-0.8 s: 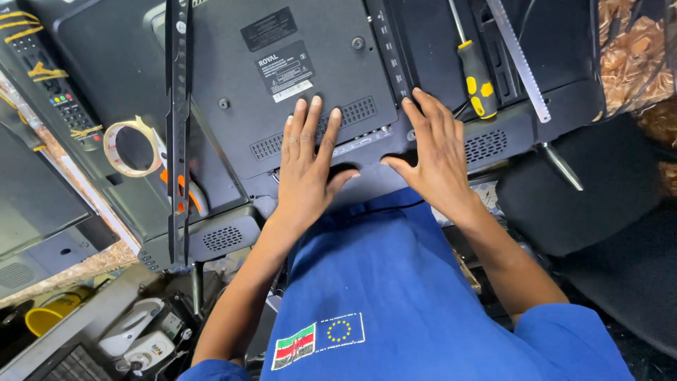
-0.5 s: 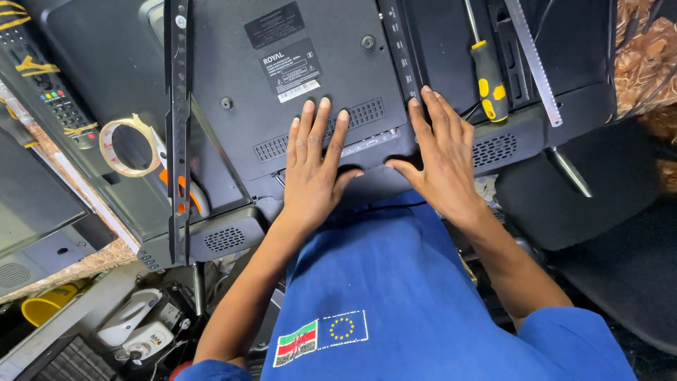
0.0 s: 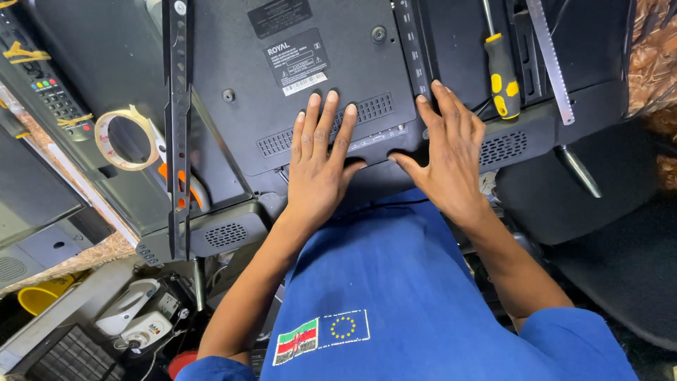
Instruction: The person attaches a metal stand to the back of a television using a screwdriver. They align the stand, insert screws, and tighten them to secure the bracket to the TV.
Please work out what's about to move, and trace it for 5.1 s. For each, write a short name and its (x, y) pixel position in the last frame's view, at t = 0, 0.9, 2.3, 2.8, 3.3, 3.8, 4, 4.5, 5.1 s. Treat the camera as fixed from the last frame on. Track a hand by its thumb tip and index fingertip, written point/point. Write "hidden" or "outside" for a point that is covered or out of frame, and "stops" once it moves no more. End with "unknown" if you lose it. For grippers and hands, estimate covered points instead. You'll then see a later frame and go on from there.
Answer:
left hand: (364, 162)/(354, 108) (410, 134)/(426, 97) (397, 120)/(410, 105) (402, 117)/(410, 109) (402, 117)/(408, 110) (402, 101)/(411, 104) (401, 97)/(413, 103) (412, 95)/(419, 95) (402, 199)/(413, 151)
right hand: (390, 156)/(418, 100) (429, 135)/(426, 119) (461, 127)/(451, 122) (437, 133)/(440, 128) (438, 130)/(440, 130) (459, 138)/(438, 125) (451, 141)/(436, 125) (441, 141)/(426, 116) (445, 133)/(426, 121)

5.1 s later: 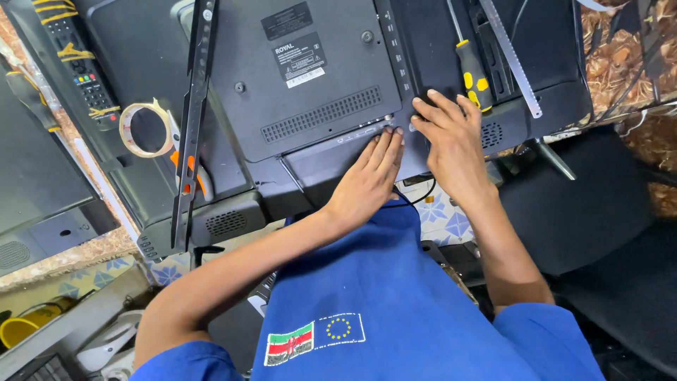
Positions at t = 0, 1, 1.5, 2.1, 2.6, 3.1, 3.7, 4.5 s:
yellow and black screwdriver: (469, 60) (470, 62) (547, 119) (509, 126) (469, 144) (468, 141) (468, 143) (483, 147)
left hand: (394, 196)/(402, 145) (389, 175)/(410, 138) (393, 166)/(410, 136) (398, 165)/(410, 136) (401, 167)/(409, 136) (396, 170)/(407, 138) (394, 176)/(407, 140) (395, 169)/(409, 139)
right hand: (430, 129)/(412, 119) (475, 91)/(482, 61) (578, 128)/(619, 102) (527, 126)/(567, 114) (481, 167)/(471, 145) (459, 155)/(500, 144) (471, 153)/(501, 123) (474, 181)/(470, 121)

